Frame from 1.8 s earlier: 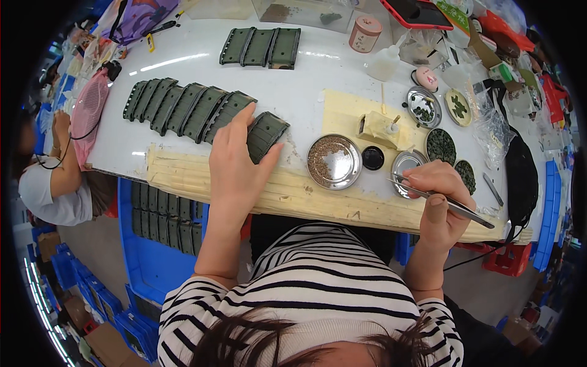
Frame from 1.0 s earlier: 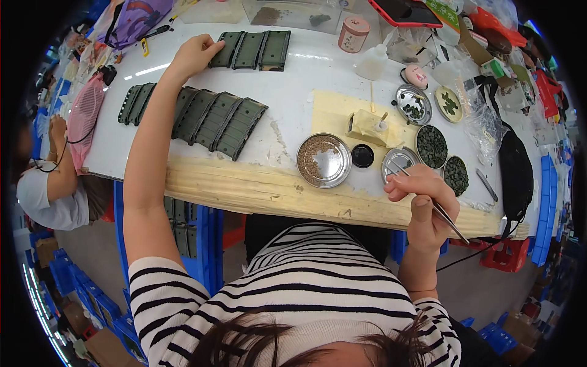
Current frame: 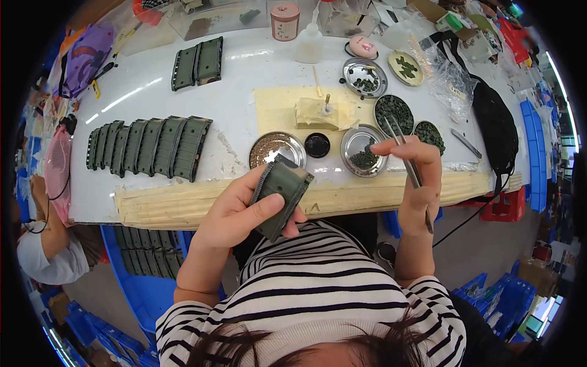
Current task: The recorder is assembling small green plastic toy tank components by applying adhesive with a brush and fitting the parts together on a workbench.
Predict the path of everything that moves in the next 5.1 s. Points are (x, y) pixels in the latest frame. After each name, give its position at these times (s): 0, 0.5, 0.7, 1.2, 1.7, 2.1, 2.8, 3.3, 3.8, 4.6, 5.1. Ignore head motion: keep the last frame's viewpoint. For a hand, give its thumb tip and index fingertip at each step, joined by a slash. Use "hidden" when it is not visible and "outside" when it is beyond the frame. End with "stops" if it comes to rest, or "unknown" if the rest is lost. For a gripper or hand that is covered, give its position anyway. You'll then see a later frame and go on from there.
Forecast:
green toy tank hull: (280, 195) (277, 204) (265, 198) (263, 179) (289, 185) (288, 187) (289, 183) (290, 182) (251, 167) (251, 166) (257, 169)
metal tweezers: (410, 172) (400, 164) (396, 163) (412, 165) (360, 220) (345, 224) (358, 182) (358, 179) (369, 156) (379, 175) (364, 179)
left hand: (278, 203)/(295, 182) (282, 217)/(277, 181) (263, 212)/(246, 177) (244, 189)/(254, 147) (282, 167)/(289, 149) (281, 169)/(296, 177) (277, 165)/(296, 163) (278, 165)/(297, 162) (245, 167)/(243, 126) (243, 160)/(252, 139) (253, 161)/(260, 141)
right hand: (394, 192)/(393, 155) (371, 160)/(371, 154) (368, 160)/(369, 155) (377, 157)/(374, 146) (320, 225)/(317, 192) (310, 225)/(306, 194) (324, 182)/(310, 167) (326, 176)/(311, 165) (342, 145)/(336, 145) (356, 167)/(341, 161) (332, 176)/(317, 168)

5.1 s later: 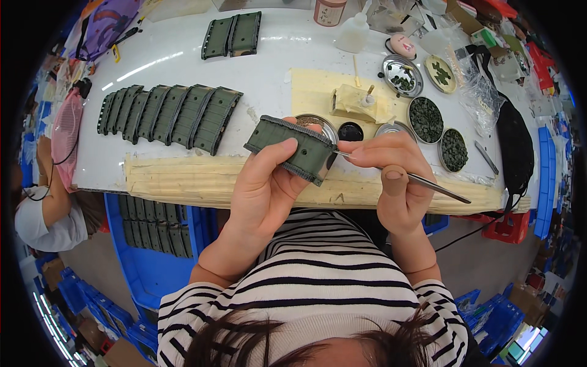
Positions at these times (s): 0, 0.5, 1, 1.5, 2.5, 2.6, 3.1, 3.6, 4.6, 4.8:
green toy tank hull: (292, 150) (292, 150) (292, 151) (293, 151) (294, 150) (294, 150) (296, 151) (301, 150) stops
metal tweezers: (403, 175) (402, 174) (400, 179) (396, 183) (400, 194) (400, 197) (403, 202) (401, 209) stops
left hand: (286, 141)/(295, 122) (287, 140)/(292, 123) (284, 142)/(297, 123) (284, 142)/(300, 123) (289, 140)/(298, 119) (287, 141)/(297, 118) (290, 140)/(302, 118) (289, 143)/(305, 118) (294, 146)/(313, 124) (293, 146)/(312, 124)
right hand: (372, 168)/(356, 158) (369, 167)/(355, 157) (365, 172)/(352, 160) (366, 178)/(352, 162) (364, 186)/(355, 170) (364, 190)/(356, 172) (356, 196)/(354, 175) (357, 207)/(355, 180) (367, 209)/(354, 188) (369, 209)/(353, 187)

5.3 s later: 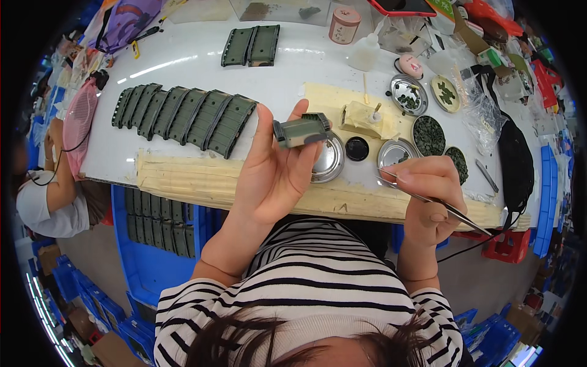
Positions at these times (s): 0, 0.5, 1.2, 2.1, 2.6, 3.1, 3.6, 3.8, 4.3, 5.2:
green toy tank hull: (302, 131) (306, 117) (256, 124) (275, 141) (324, 167) (327, 168) (327, 167) (327, 166) (328, 166) (278, 134)
metal tweezers: (435, 202) (414, 211) (361, 164) (381, 164) (397, 179) (394, 171) (393, 168) (392, 169) (396, 168) (398, 170)
left hand: (256, 111)/(312, 106) (262, 103)/(321, 112) (253, 119)/(253, 100) (276, 132)/(289, 128) (309, 142)/(324, 167) (311, 143)/(332, 168) (312, 145)/(333, 170) (314, 144)/(333, 168) (314, 146)/(336, 153) (273, 131)/(280, 106)
right hand: (431, 214)/(398, 179) (375, 234)/(372, 183) (329, 164)/(329, 157) (347, 154)/(341, 148) (362, 171)/(355, 159) (357, 163)/(349, 158) (358, 160)/(347, 159) (357, 161)/(348, 159) (370, 156)/(354, 156) (373, 157)/(372, 154)

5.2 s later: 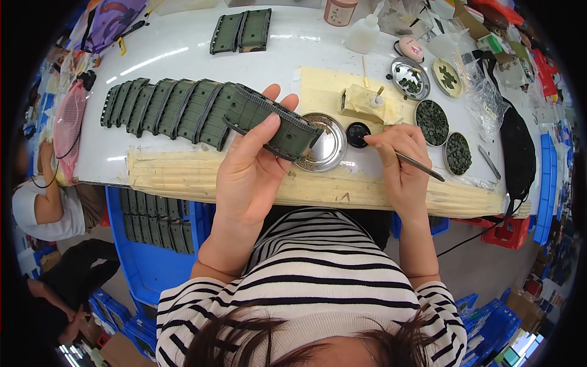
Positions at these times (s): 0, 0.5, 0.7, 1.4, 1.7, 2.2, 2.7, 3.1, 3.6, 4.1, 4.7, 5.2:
green toy tank hull: (272, 123) (294, 124) (297, 125) (296, 125) (299, 126) (307, 128) (310, 128) (313, 127) (313, 111) (313, 114) (364, 177) (328, 163)
metal tweezers: (402, 157) (405, 193) (391, 186) (390, 183) (388, 193) (388, 209) (391, 210) (421, 204) (416, 213) (412, 218) (428, 183) (460, 159)
left hand: (267, 119)/(273, 93) (282, 117)/(288, 96) (286, 117)/(296, 98) (288, 116)/(296, 98) (289, 119)/(297, 98) (290, 123)/(302, 97) (295, 122)/(305, 97) (248, 110)/(309, 101) (260, 96)/(321, 105) (262, 97)/(322, 107) (284, 142)/(344, 128) (336, 177)/(337, 134)
right hand: (374, 144)/(373, 141) (373, 184)/(359, 167) (357, 175)/(343, 161) (352, 169)/(342, 154) (348, 177)/(340, 162) (345, 197)/(344, 171) (345, 206)/(348, 174) (414, 201)/(391, 177) (407, 237)/(380, 181) (394, 236)/(375, 182) (368, 208)/(414, 172) (453, 122)/(451, 115)

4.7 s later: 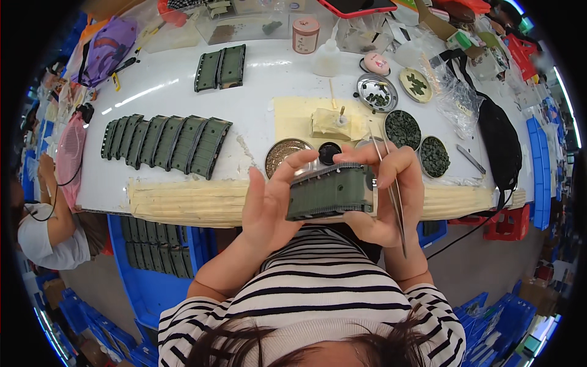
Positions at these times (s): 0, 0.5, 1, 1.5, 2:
green toy tank hull: (330, 191) (302, 182) stops
metal tweezers: (391, 188) (433, 161) (404, 137) (408, 136) (409, 138)
left hand: (258, 167)/(314, 149) (309, 193)/(309, 155) (309, 183)/(303, 147) (308, 187)/(304, 149) (300, 178)/(304, 147)
right hand: (337, 218)/(376, 180) (420, 127)/(419, 120) (397, 125)/(402, 122) (401, 125)/(407, 121) (411, 135)/(410, 124)

